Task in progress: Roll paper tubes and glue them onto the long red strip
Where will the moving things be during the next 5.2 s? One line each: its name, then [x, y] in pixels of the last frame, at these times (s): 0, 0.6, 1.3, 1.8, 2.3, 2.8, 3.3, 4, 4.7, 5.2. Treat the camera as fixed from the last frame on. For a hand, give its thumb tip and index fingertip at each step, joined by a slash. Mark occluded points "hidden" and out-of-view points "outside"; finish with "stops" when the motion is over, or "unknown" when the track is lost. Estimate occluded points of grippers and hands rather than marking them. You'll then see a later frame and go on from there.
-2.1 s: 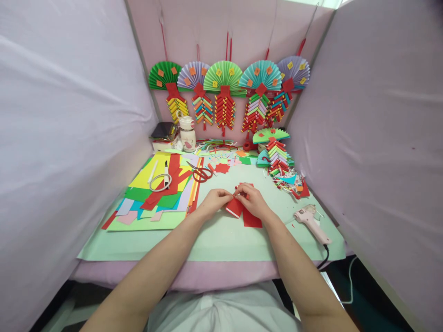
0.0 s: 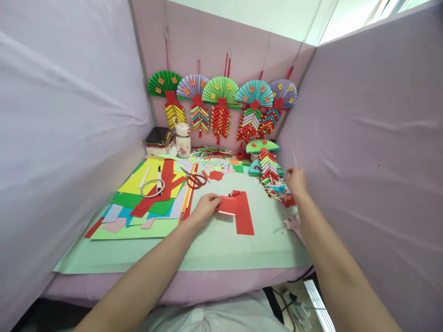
small red paper square: [228, 206] [222, 194] [206, 186] [206, 187] [218, 192] [215, 187] [217, 191] [219, 194] [218, 193] [215, 190]
thin pale paper strip: hidden hidden hidden hidden hidden hidden hidden [206, 177] [229, 159] [228, 187]
left hand: [222, 200]/[222, 202] [220, 192]/[220, 193] [200, 188]/[200, 186] [201, 188]/[200, 186] [214, 193]/[214, 192] [211, 186]/[212, 185] [213, 191]/[214, 191] [215, 192]/[217, 193] [214, 192]/[216, 193] [211, 191]/[214, 186]
right hand: [288, 173]/[285, 173] [229, 194]/[230, 199] [245, 201]/[241, 199] [244, 201]/[240, 202] [246, 196]/[243, 193] [247, 168]/[247, 167] [225, 165]/[224, 166] [204, 169]/[202, 171] [229, 159]/[232, 160] [229, 188]/[230, 186]

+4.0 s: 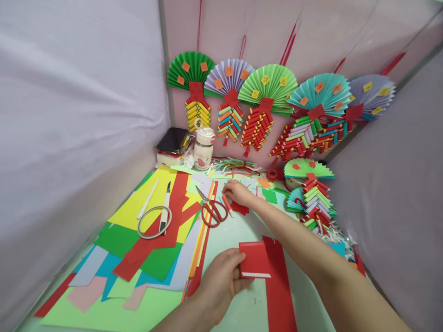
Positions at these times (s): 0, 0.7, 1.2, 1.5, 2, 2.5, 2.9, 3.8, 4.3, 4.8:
small red paper square: [254, 259] [252, 257] [247, 249] [254, 253] [255, 255] [254, 255] [251, 256] [254, 259] [253, 262] [260, 270]
thin pale paper strip: [228, 204] [273, 196] [272, 256] [260, 261] [258, 261] [257, 261] [255, 261] [256, 261] [253, 257] hidden
left hand: [246, 254]/[249, 254] [246, 254]/[247, 254] [242, 251]/[246, 242] [255, 265]/[257, 254] [251, 264]/[255, 262] [248, 262]/[252, 264] [244, 257]/[248, 259] [250, 264]/[253, 266] [251, 260]/[250, 251] [259, 268]/[261, 272]
right hand: [226, 192]/[223, 194] [275, 199]/[276, 198] [276, 263]/[275, 253] [264, 267]/[263, 256] [261, 267]/[258, 259] [261, 266]/[258, 257] [269, 267]/[264, 256] [262, 263]/[258, 265] [270, 264]/[264, 263] [266, 268]/[260, 269]

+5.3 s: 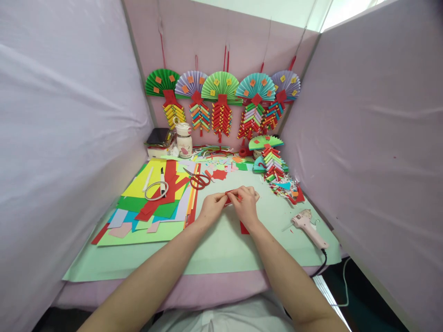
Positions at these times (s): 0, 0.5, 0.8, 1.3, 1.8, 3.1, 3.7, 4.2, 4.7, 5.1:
left hand: [228, 197]/[232, 201] [228, 197]/[232, 201] [224, 194]/[227, 202] [224, 195]/[226, 203] [225, 195]/[226, 204] [222, 188]/[218, 181] [226, 194]/[228, 193] [227, 197]/[230, 195] [226, 194]/[227, 193] [225, 193]/[225, 191]
right hand: [230, 192]/[229, 197] [230, 191]/[231, 198] [234, 190]/[233, 194] [239, 189]/[236, 192] [238, 189]/[237, 192] [237, 188]/[240, 187] [236, 192]/[233, 190] [235, 194]/[234, 196] [250, 184]/[248, 186] [299, 170]/[298, 173]

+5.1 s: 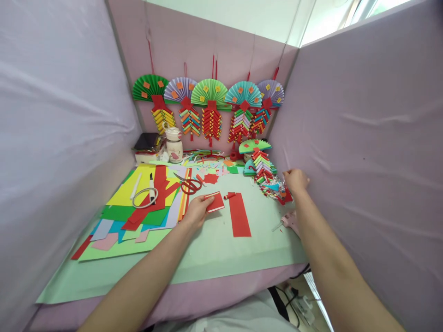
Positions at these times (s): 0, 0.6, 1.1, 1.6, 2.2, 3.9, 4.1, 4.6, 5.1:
small red paper square: [215, 202] [215, 201] [216, 203] [210, 193] [219, 204] [215, 205] [215, 204] [214, 208] [215, 210]
left hand: [217, 197]/[217, 195] [215, 196]/[215, 194] [212, 192]/[216, 195] [200, 188]/[207, 188] [206, 188]/[213, 194] [206, 204]/[209, 193] [207, 205]/[209, 194] [208, 207]/[211, 197] [209, 208]/[211, 199]
right hand: [286, 173]/[286, 175] [221, 187]/[221, 183] [222, 194]/[221, 190] [218, 195]/[219, 195] [222, 193]/[221, 193] [232, 178]/[229, 177] [232, 174]/[231, 175] [217, 171]/[221, 169] [221, 176]/[218, 172]

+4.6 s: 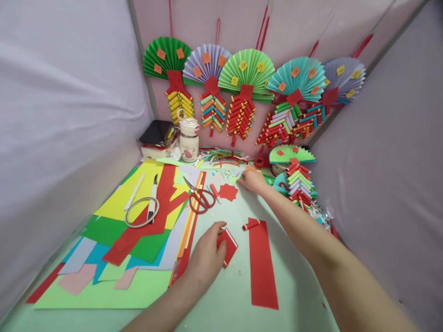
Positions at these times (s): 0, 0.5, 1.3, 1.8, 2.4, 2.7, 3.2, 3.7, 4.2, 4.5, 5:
thin pale paper strip: hidden hidden hidden hidden hidden hidden hidden [245, 187] [248, 175] [251, 171] [240, 231]
left hand: [220, 243]/[226, 226] [222, 245]/[227, 229] [223, 246]/[227, 230] [223, 244]/[227, 231] [223, 244]/[227, 230] [224, 244]/[227, 231] [223, 244]/[227, 230] [222, 244]/[227, 230] [222, 243]/[228, 229] [220, 242]/[227, 227] [228, 235]/[225, 225]
right hand: [238, 182]/[243, 179] [242, 189]/[238, 183] [244, 182]/[243, 182] [252, 197]/[253, 193] [269, 188]/[264, 187] [275, 184]/[271, 185] [258, 187]/[253, 184] [250, 186]/[250, 189] [251, 176]/[251, 175] [253, 177]/[254, 177] [249, 230]/[247, 229]

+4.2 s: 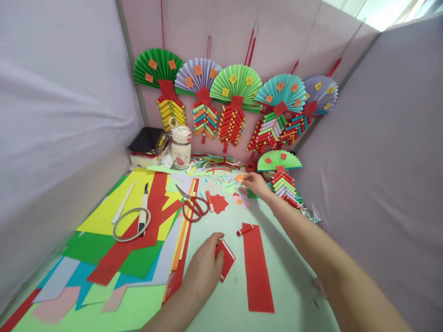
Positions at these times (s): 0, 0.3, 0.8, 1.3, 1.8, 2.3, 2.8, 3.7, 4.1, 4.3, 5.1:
small red paper square: [226, 258] [227, 257] [227, 246] [221, 241] [234, 258] [232, 258] [233, 261] [234, 260] [233, 260] [233, 261] [222, 235]
thin pale paper strip: [241, 181] [243, 177] [235, 238] [225, 240] hidden hidden hidden hidden hidden hidden hidden
left hand: [218, 252]/[223, 237] [216, 250]/[222, 234] [224, 242]/[221, 233] [219, 235]/[214, 227] [234, 254]/[237, 245] [231, 251]/[233, 245] [231, 255]/[237, 254] [233, 256]/[237, 255] [232, 254]/[236, 253] [233, 256]/[237, 253] [213, 234]/[209, 227]
right hand: [243, 182]/[244, 181] [245, 183]/[247, 183] [245, 237]/[242, 235] [235, 249]/[230, 244] [238, 251]/[233, 243] [239, 251]/[233, 246] [238, 251]/[234, 248] [239, 251]/[235, 250] [239, 251]/[235, 251] [240, 251]/[236, 252] [335, 209]/[331, 209]

